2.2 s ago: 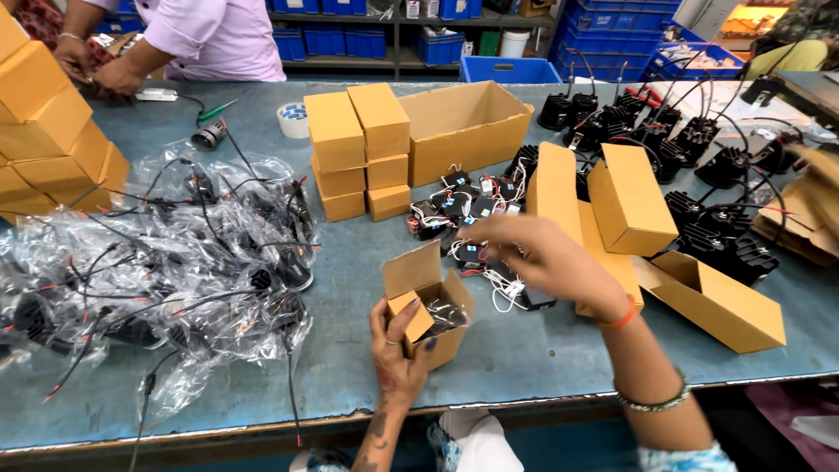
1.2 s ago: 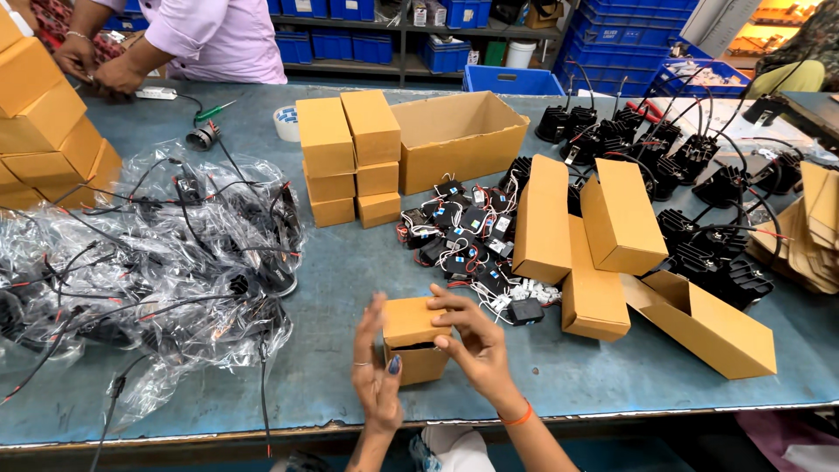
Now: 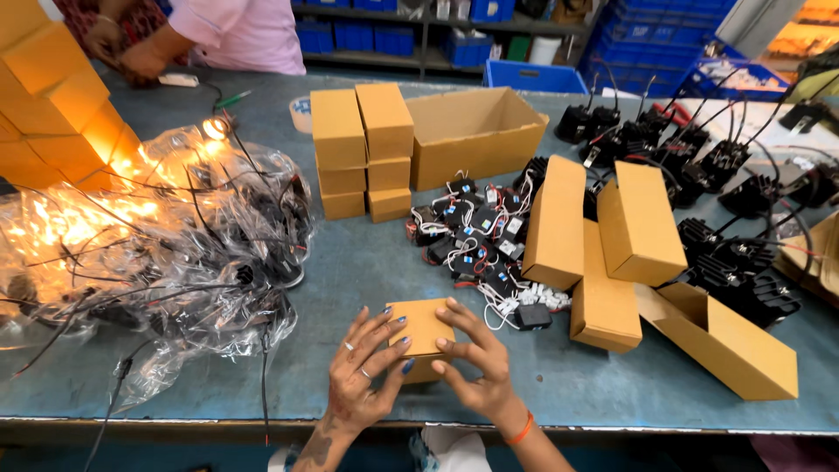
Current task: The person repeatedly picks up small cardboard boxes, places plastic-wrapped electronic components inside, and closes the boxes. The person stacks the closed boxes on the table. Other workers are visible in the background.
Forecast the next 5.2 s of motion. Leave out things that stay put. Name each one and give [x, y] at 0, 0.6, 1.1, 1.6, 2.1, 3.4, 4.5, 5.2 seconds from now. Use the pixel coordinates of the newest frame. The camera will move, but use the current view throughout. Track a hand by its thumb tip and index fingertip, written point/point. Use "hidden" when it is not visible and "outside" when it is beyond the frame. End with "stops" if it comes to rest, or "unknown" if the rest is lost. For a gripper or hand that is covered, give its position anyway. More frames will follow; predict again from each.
small brown cardboard box: [419, 338] [429, 327] [397, 69] [384, 78] [381, 87] stops
small brown cardboard box: [556, 222] [556, 222] [556, 222] [556, 222] [559, 220] [409, 322] outside [395, 319]
plastic-wrapped black light fixture: [265, 319] [265, 319] [265, 319] [265, 319] [265, 319] [265, 319] [268, 308] [442, 313]
left hand: [408, 358]/[409, 339] [425, 343]/[458, 274] [400, 119]/[445, 62] [409, 126]/[425, 83] [582, 229]/[564, 189] [391, 321]/[394, 288] [260, 449]/[238, 383] [412, 346]/[370, 303]
right hand: [434, 363]/[436, 344] [470, 335]/[465, 324] [459, 338]/[456, 332] [458, 336]/[456, 332] [457, 340]/[458, 331] [421, 365]/[446, 317] [268, 326]/[269, 272] [427, 318]/[426, 287]

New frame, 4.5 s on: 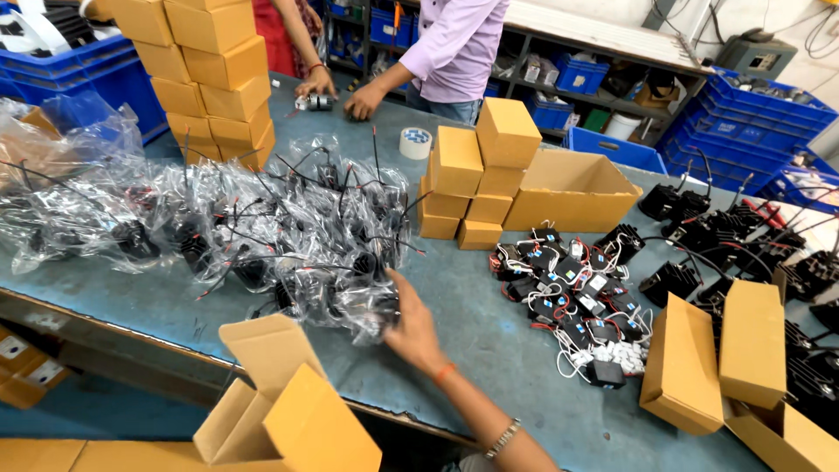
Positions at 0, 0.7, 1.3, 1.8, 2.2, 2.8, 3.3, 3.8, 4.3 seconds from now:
small brown cardboard box: [291, 420] [499, 338] [518, 356] [522, 343] [528, 351] [531, 353] [527, 365] [549, 380] [542, 378]
plastic-wrapped black light fixture: [366, 304] [542, 345] [507, 357] [506, 358] [516, 362] hidden hidden hidden hidden
left hand: [368, 423]/[352, 360] [509, 368]/[476, 319] [498, 344]/[492, 310] [504, 355]/[492, 311] [511, 358]/[481, 310] [526, 368]/[517, 331] [518, 354]/[511, 336] [520, 358]/[533, 333] [538, 362]/[541, 341]
right hand: [380, 318]/[393, 271] [555, 339]/[558, 311] [527, 355]/[515, 330] [513, 381]/[510, 358] [542, 355]/[538, 327] [566, 352]/[548, 337] [550, 345]/[552, 323] [598, 388]/[573, 369] [570, 384]/[565, 366]

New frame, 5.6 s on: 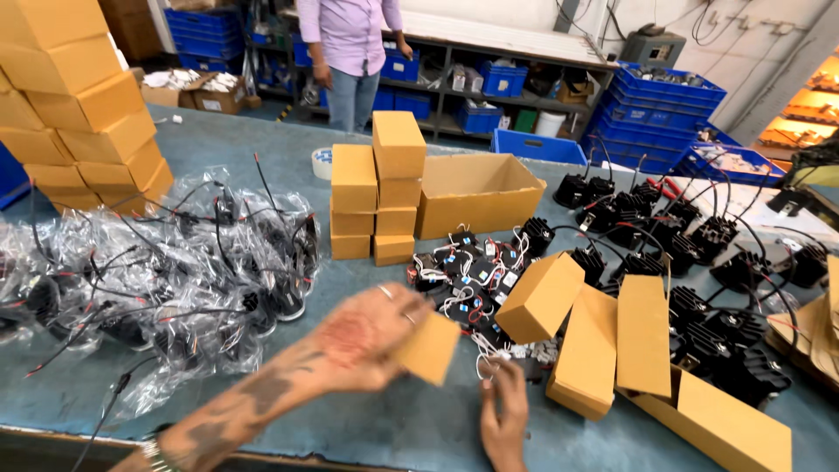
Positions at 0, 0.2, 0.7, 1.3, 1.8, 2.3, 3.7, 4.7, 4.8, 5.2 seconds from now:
small brown cardboard box: [419, 344] [374, 197] [351, 149] stops
small brown cardboard box: [540, 298] [540, 298] [540, 298] [543, 299] [499, 294] [355, 352] [328, 389] [369, 358] [383, 358] [393, 363]
plastic-wrapped black light fixture: [287, 291] [287, 291] [287, 291] [287, 291] [287, 291] [287, 291] [276, 281] [443, 330] [418, 331] [377, 354]
left hand: [400, 365]/[425, 301] [335, 234]/[363, 186] [342, 178]/[348, 143] [550, 304]/[536, 258] [486, 319]/[476, 248] [358, 395]/[316, 336] [332, 421]/[275, 385] [369, 396]/[330, 357] [387, 394]/[349, 353] [403, 398]/[364, 355]
right hand: [484, 380]/[478, 367] [467, 387]/[461, 379] [463, 383]/[457, 376] [464, 387]/[460, 377] [470, 378]/[484, 359] [382, 398]/[389, 360] [266, 317]/[290, 275] [425, 355]/[441, 308] [416, 360]/[433, 313] [377, 377]/[383, 339]

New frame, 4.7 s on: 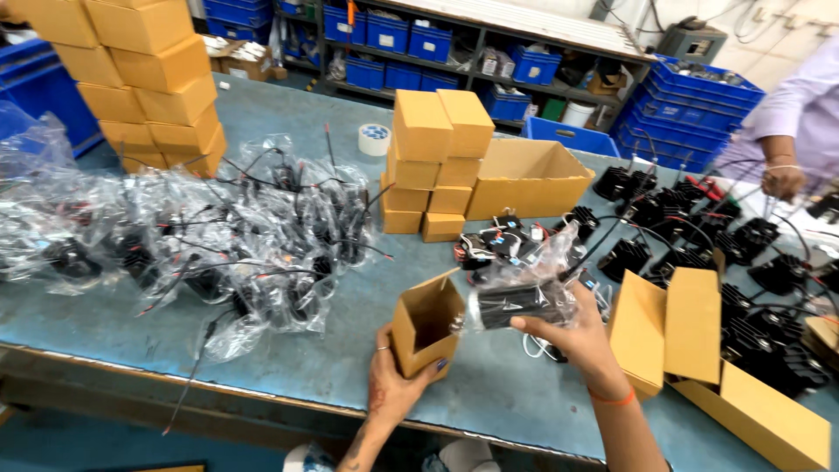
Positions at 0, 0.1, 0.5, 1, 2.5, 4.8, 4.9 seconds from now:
small brown cardboard box: [427, 328] [441, 329] [451, 333] [455, 338] [441, 332] hidden [447, 304]
plastic-wrapped black light fixture: [522, 302] [502, 301] [464, 320] [452, 316] hidden hidden hidden
left hand: [439, 361]/[401, 323] [456, 360]/[418, 321] [470, 364]/[432, 323] [442, 325]/[415, 287] [421, 319]/[410, 307] unknown
right hand: [507, 324]/[520, 282] [503, 327]/[517, 285] [464, 341]/[470, 307] [470, 324]/[468, 300] [451, 323]/[446, 305] unknown

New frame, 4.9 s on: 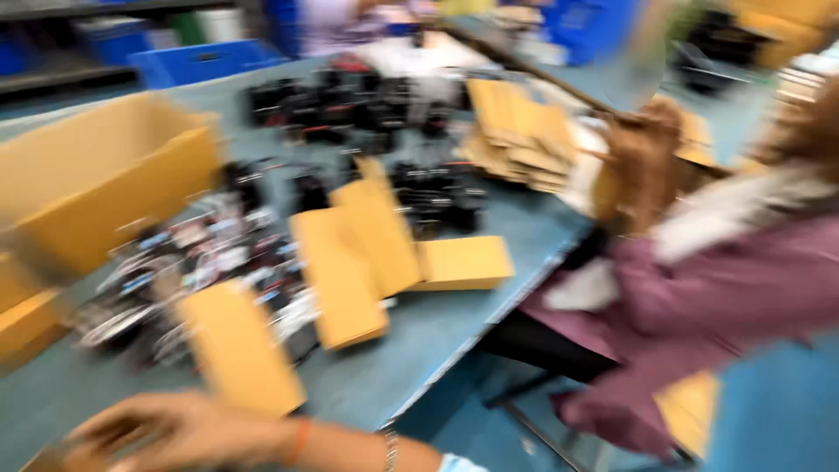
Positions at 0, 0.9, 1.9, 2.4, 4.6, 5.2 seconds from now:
small brown cardboard box: [111, 452] outside outside outside outside [1, 456]
left hand: [183, 441]/[156, 409] outside/[72, 468] outside outside/[93, 456] outside/[130, 448] outside/[52, 458]
right hand: outside/[102, 453] outside/[146, 460] outside/[158, 425] [169, 454]/[160, 417] [227, 462]/[232, 382] outside/[192, 427]

